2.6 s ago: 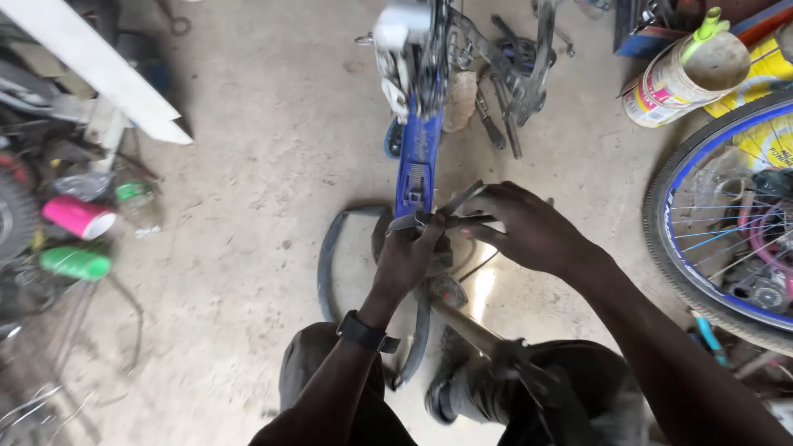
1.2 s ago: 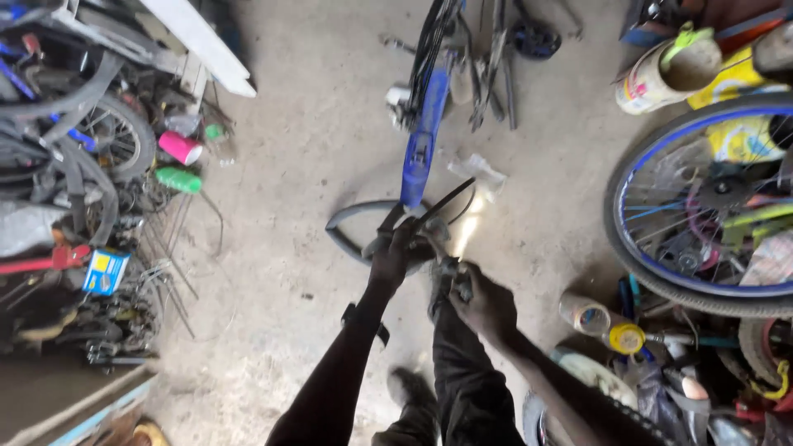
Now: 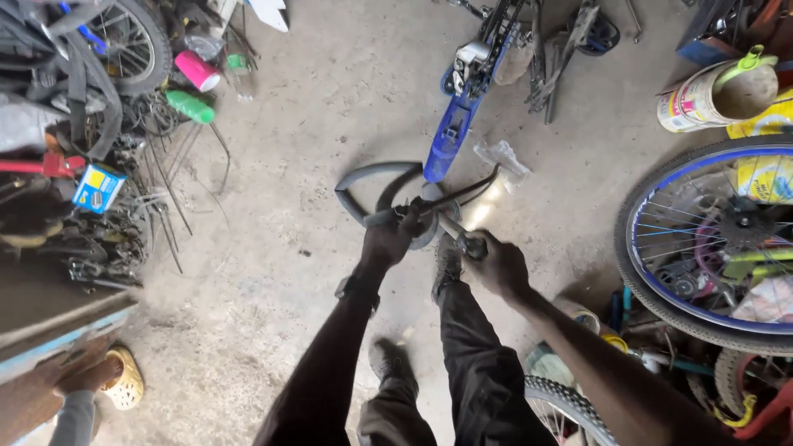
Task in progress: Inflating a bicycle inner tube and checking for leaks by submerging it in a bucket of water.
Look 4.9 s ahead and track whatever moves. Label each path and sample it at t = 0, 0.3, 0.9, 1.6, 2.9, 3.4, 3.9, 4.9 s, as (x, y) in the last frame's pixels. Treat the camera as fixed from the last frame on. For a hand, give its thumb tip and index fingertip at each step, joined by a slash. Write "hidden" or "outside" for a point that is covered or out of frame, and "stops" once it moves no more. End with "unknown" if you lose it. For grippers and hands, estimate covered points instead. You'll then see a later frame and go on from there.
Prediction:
black rubber inner tube: (382, 198) (365, 177) (367, 188) (338, 232) (354, 275) (355, 266) (360, 265) (353, 266)
left hand: (433, 205)/(413, 199) (416, 203)/(403, 226) (422, 213)/(407, 220) (419, 213)/(407, 231) (417, 253)/(407, 269) (429, 244)/(418, 260) (430, 239)/(425, 257) (415, 236)/(402, 251)
right hand: (463, 254)/(465, 237) (493, 294)/(489, 261) (457, 251)/(467, 244) (469, 257)/(471, 243) (493, 304)/(493, 273) (461, 251)/(461, 230) (488, 275)/(484, 239) (479, 265)/(481, 240)

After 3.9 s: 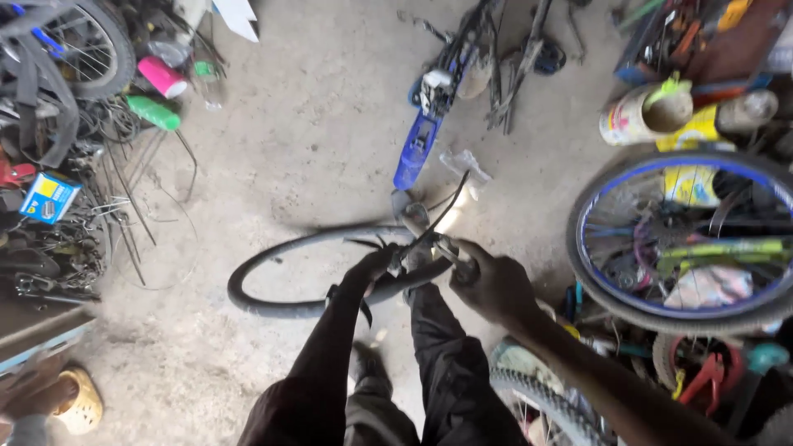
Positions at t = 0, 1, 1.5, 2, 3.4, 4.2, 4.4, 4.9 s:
floor pump with black handle and hose: (432, 240) (423, 243) (421, 254) (427, 241) (428, 249) (422, 253) (419, 241) (427, 255)
left hand: (401, 246)/(397, 262) (388, 243)/(376, 257) (390, 266)/(389, 280) (386, 258)/(386, 272) (394, 268)/(393, 287) (399, 266)/(395, 285) (394, 260)/(392, 275) (394, 257)/(397, 283)
right hand: (453, 276)/(449, 245) (445, 268)/(447, 246) (456, 314)/(454, 283) (442, 260)/(449, 252) (450, 293)/(455, 277) (461, 298)/(463, 278) (437, 275)/(446, 262) (476, 323)/(474, 297)

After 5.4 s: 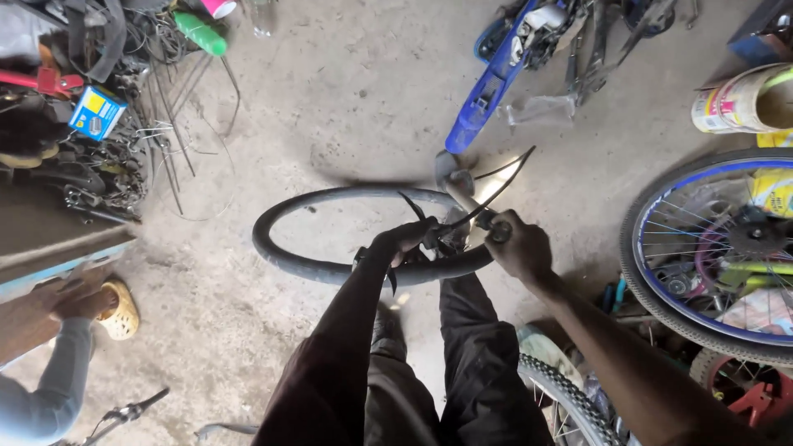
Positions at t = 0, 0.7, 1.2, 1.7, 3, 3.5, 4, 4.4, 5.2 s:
black rubber inner tube: (370, 235) (372, 235) (378, 240) (372, 239) (376, 240) (376, 247) (366, 244) (371, 248) (381, 257)
floor pump with black handle and hose: (475, 211) (477, 209) (488, 226) (469, 210) (486, 220) (473, 213) (483, 212) stops
left hand: (440, 224)/(431, 241) (441, 226)/(431, 242) (439, 227)/(430, 241) (443, 229)/(434, 244) (438, 234)/(431, 252) (450, 240)/(440, 259) (428, 224)/(421, 253) (430, 264)/(417, 271) (435, 276)/(425, 289)
right hand: (488, 235)/(495, 223) (494, 245)/(504, 235) (542, 317)/(542, 292) (479, 239)/(487, 227) (515, 275)/(527, 255) (478, 244)/(488, 223) (419, 242)/(417, 239) (414, 237)/(411, 233) (506, 172)/(521, 162)

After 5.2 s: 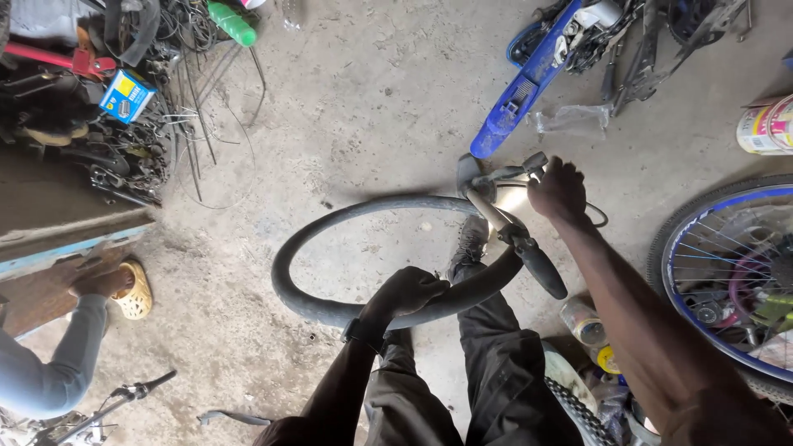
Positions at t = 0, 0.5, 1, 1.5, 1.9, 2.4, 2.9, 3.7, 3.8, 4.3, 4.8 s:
black rubber inner tube: (394, 261) (390, 254) (387, 267) (357, 279) (229, 423) outside hidden hidden hidden hidden hidden
left hand: (450, 286)/(438, 298) (468, 293)/(452, 287) (446, 325)/(431, 310) (368, 323)/(359, 275) outside/(209, 445) outside outside outside outside outside outside
right hand: (532, 181)/(550, 172) (445, 272)/(434, 256) (478, 197)/(474, 187) (551, 204)/(545, 191) (470, 302)/(465, 291) (475, 373)/(480, 350) unknown

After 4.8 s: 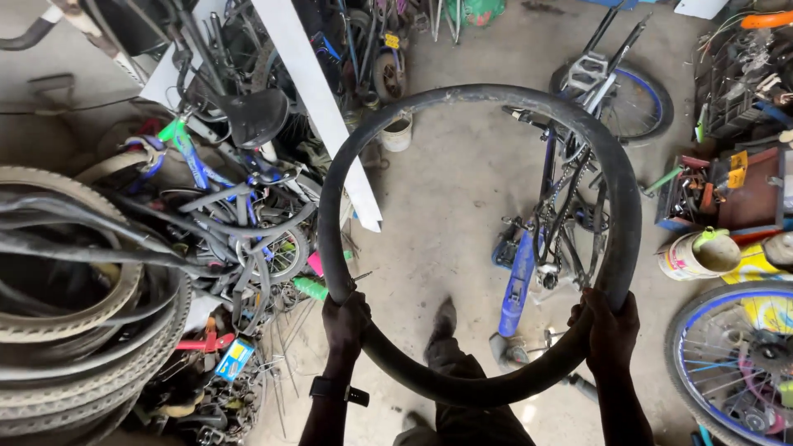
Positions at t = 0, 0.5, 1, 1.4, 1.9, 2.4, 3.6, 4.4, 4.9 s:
black rubber inner tube: (480, 245) (503, 122) (454, 58) (414, 37) hidden hidden (379, 41) (347, 11) (347, 11)
black box-shaped speaker: hidden hidden (298, 23) (298, 23) (298, 23) (296, 13) (296, 9) outside outside
left hand: (361, 297)/(357, 292) (388, 197)/(390, 196) (411, 110)/(397, 96) (415, 77)/(411, 73) unknown
right hand: (585, 290)/(595, 292) (593, 122)/(608, 117) (497, 32)/(505, 35) (400, 7)/outside outside outside outside outside outside

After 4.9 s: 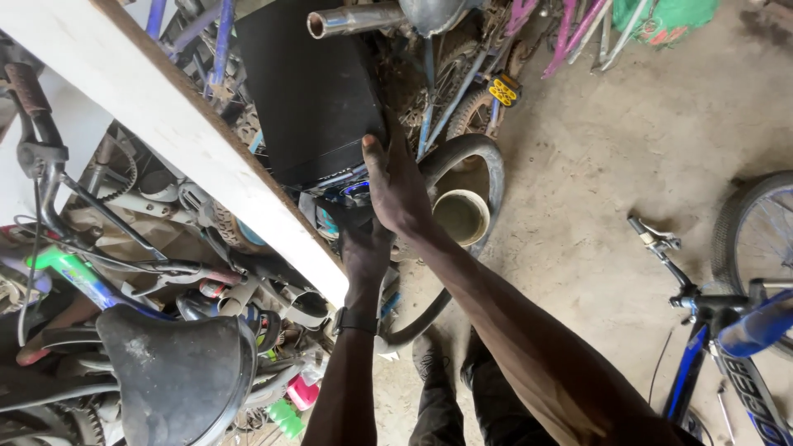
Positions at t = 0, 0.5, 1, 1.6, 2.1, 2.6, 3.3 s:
black rubber inner tube: (440, 242) (440, 242) (459, 256) (573, 307) (666, 270) (777, 221) outside
small white bucket of water: (460, 217) (460, 217) (460, 217) (460, 217) (460, 217) (468, 211) (689, 137)
black box-shaped speaker: (316, 97) (315, 108) (315, 120) (344, 114) hidden hidden hidden
left hand: (385, 209)/(338, 190) (401, 228)/(357, 212) (431, 273)/(381, 259) (567, 330)/(563, 339) (443, 275)/(448, 263) (470, 244)/(453, 249) (661, 151)/(654, 142)
right hand: (372, 129)/(385, 105) (351, 148)/(370, 99) (352, 178)/(372, 126) (590, 288)/(604, 261) (668, 296)/(649, 282) (764, 256)/(718, 250) outside

